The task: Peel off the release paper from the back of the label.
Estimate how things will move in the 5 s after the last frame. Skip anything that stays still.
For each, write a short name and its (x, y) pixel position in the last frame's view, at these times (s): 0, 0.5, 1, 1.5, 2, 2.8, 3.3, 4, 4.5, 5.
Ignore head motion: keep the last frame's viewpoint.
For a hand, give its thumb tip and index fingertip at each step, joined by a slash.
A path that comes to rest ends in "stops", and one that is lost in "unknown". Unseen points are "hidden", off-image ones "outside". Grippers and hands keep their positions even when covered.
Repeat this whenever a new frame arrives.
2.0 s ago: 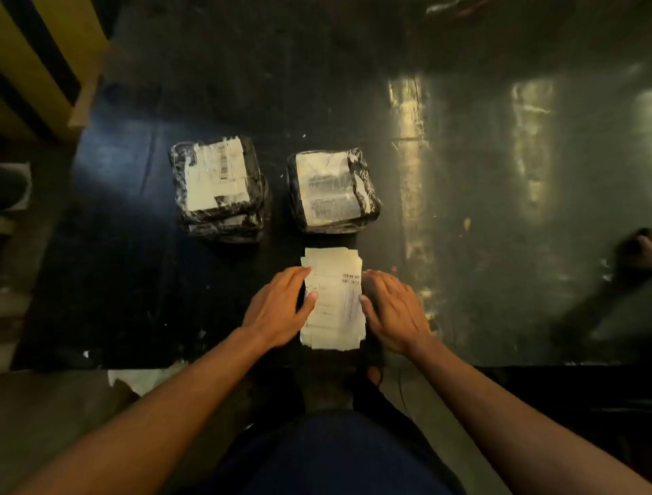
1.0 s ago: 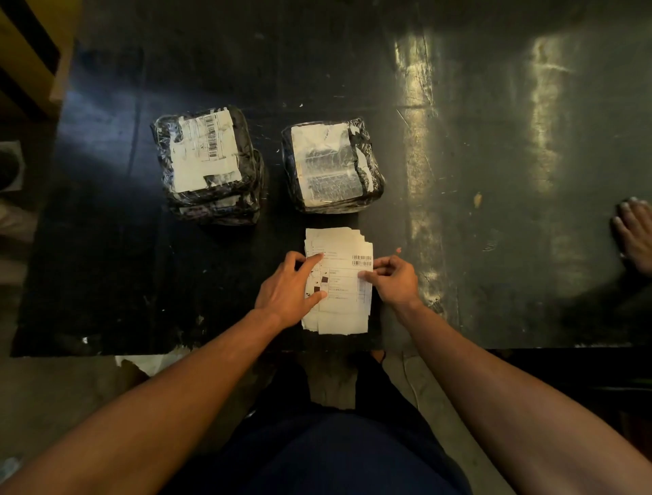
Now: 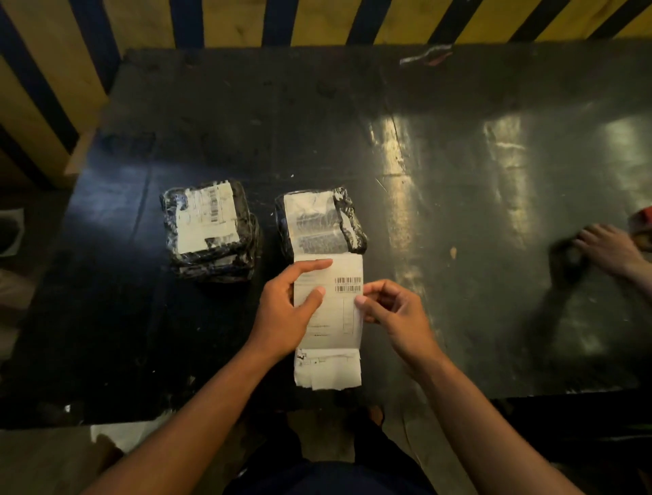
white shipping label: (329, 301) (324, 297) (324, 293) (325, 292) (323, 291) (354, 307) (360, 308) (350, 302) (346, 301) (344, 297)
left hand: (322, 289)/(328, 262) (313, 288)/(322, 262) (314, 285)/(323, 259) (315, 284)/(322, 258) (311, 283)/(320, 258) (350, 274)/(342, 248) (335, 266)/(335, 250) (340, 268)/(336, 251) (344, 268)/(342, 255) (344, 263)/(344, 245)
right hand: (359, 299)/(359, 296) (369, 259)/(368, 246) (366, 253)/(366, 244) (369, 253)/(368, 243) (364, 255)/(364, 242) (351, 258)/(358, 242) (351, 261)/(356, 248) (344, 263)/(349, 255) (353, 257)/(353, 258) (359, 251)/(358, 254)

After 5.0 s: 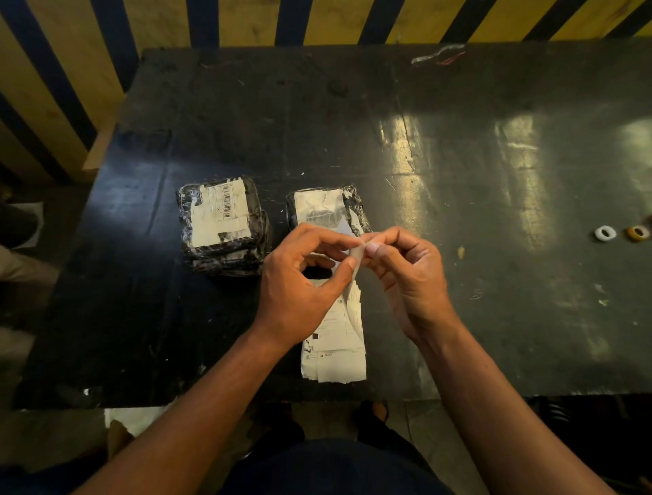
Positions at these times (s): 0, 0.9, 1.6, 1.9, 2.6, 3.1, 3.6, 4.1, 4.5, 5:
white shipping label: (352, 291) (358, 308) (367, 308) (351, 265) (347, 266) (333, 235) (323, 249) (282, 270) (309, 289) (326, 269)
white release paper: hidden hidden hidden (370, 278) (359, 283) (364, 239) (368, 257) (426, 275) (400, 305) (389, 311)
left hand: (353, 258)/(353, 241) (363, 262)/(358, 244) (350, 258)/(351, 252) (332, 246)/(320, 231) (337, 248)/(335, 227) (337, 254)/(316, 225) (309, 262)/(291, 230) (263, 272)/(249, 239) (300, 293)/(291, 261) (325, 274)/(310, 235)
right hand: (368, 247)/(367, 249) (367, 248)/(366, 252) (364, 251)/(362, 257) (373, 247)/(379, 250) (360, 250)/(353, 244) (359, 250)/(372, 228) (375, 266)/(395, 238) (439, 278)/(459, 254) (403, 321)/(405, 294) (364, 294)/(370, 276)

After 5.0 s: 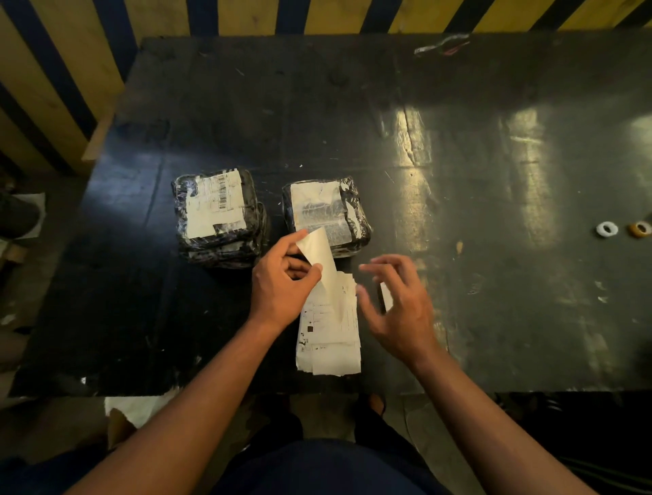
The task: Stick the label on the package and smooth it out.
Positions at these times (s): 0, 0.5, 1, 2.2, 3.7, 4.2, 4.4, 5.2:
white shipping label: (320, 261) (325, 261) (341, 255) (328, 211) (323, 211) stops
left hand: (319, 266)/(304, 227) (303, 239)/(303, 232) (315, 264)/(304, 235) (307, 220)/(304, 198) (310, 226)/(316, 207) (319, 223)/(311, 182) (323, 218)/(310, 175) (308, 218)/(313, 184)
right hand: (357, 287)/(364, 269) (343, 281)/(340, 277) (372, 252)/(372, 240) (348, 212)/(350, 195) (345, 228)/(337, 206) (326, 234)/(318, 184) (326, 224)/(317, 176) (334, 216)/(321, 188)

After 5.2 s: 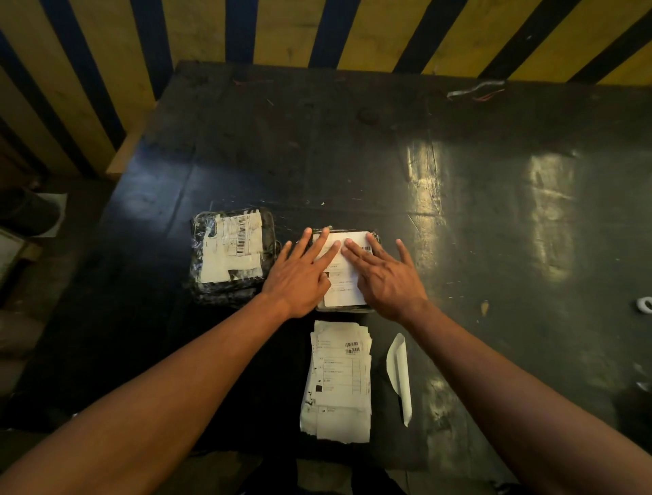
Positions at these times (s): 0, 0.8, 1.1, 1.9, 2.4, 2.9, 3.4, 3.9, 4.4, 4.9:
white shipping label: (343, 268) (344, 270) (347, 270) (346, 270) (344, 269) (343, 271) (345, 271) (347, 270) (347, 270) (346, 255)
left hand: (328, 271)/(337, 236) (334, 279)/(329, 244) (333, 281)/(329, 245) (333, 281)/(328, 245) (348, 299)/(348, 260) (343, 340)/(341, 289) (340, 311)/(343, 268) (350, 284)/(348, 243) (336, 291)/(321, 244) (347, 263)/(324, 229)
right hand: (356, 273)/(345, 241) (349, 295)/(345, 264) (386, 304)/(385, 270) (345, 337)/(353, 288) (371, 311)/(372, 273) (366, 319)/(370, 276) (364, 320)/(369, 275) (367, 325)/(369, 276) (370, 291)/(378, 255) (362, 259)/(369, 233)

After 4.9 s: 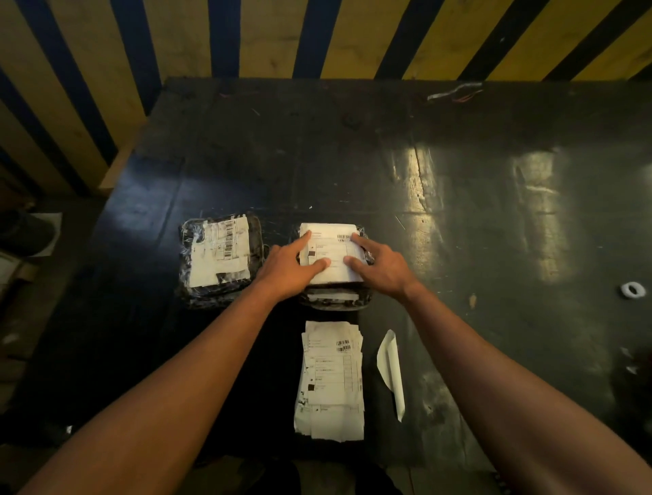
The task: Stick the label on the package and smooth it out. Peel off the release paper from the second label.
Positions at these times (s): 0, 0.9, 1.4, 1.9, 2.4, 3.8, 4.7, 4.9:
white shipping label: (331, 253) (499, 298) (497, 304) stops
black plastic-wrapped package: (332, 255) (496, 298) (493, 305) stops
creased white shipping label: (332, 368) (332, 368) (332, 368) (333, 370) (346, 374) (357, 375) (338, 358) (337, 352)
left hand: (331, 260)/(309, 230) (485, 318)/(480, 271) (414, 337)/(416, 311) (313, 392)/(314, 358) (316, 398)/(314, 354) (319, 398)/(322, 352) (325, 335)/(322, 328) (324, 342)/(317, 319)
right hand: (346, 256)/(353, 232) (509, 314)/(519, 284) (458, 329)/(466, 307) (346, 378)/(360, 372) (360, 373)/(370, 358) (391, 378)/(386, 363) (365, 367)/(357, 348) (360, 370)/(354, 335)

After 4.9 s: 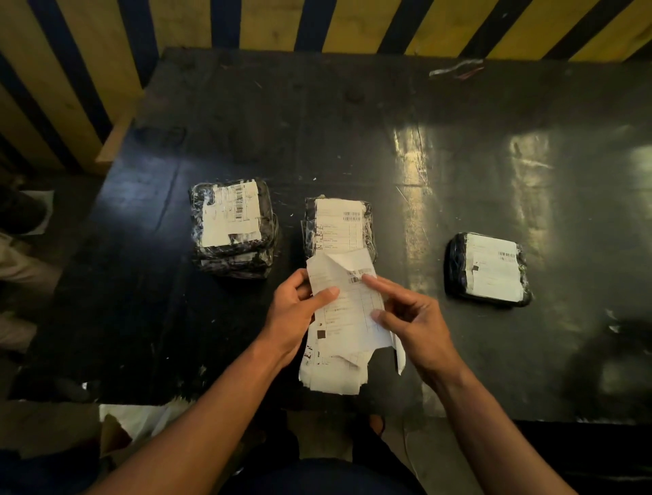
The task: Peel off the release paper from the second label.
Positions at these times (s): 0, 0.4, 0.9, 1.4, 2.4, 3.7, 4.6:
creased white shipping label: (348, 303) (333, 301) (319, 299) (312, 301) (360, 292) (350, 242) (321, 255)
white release paper: hidden hidden hidden hidden hidden (383, 266) (398, 263)
left hand: (337, 292)/(329, 273) (332, 267)/(328, 257) (330, 256)/(327, 245) (335, 257)/(325, 244) (371, 268)/(367, 248) (352, 255)/(339, 235) (293, 260)/(277, 239)
right hand: (372, 315)/(366, 282) (362, 302)/(359, 273) (379, 253)/(375, 239) (389, 245)/(378, 253) (388, 252)/(379, 257) (394, 239)/(407, 227) (435, 260)/(448, 245)

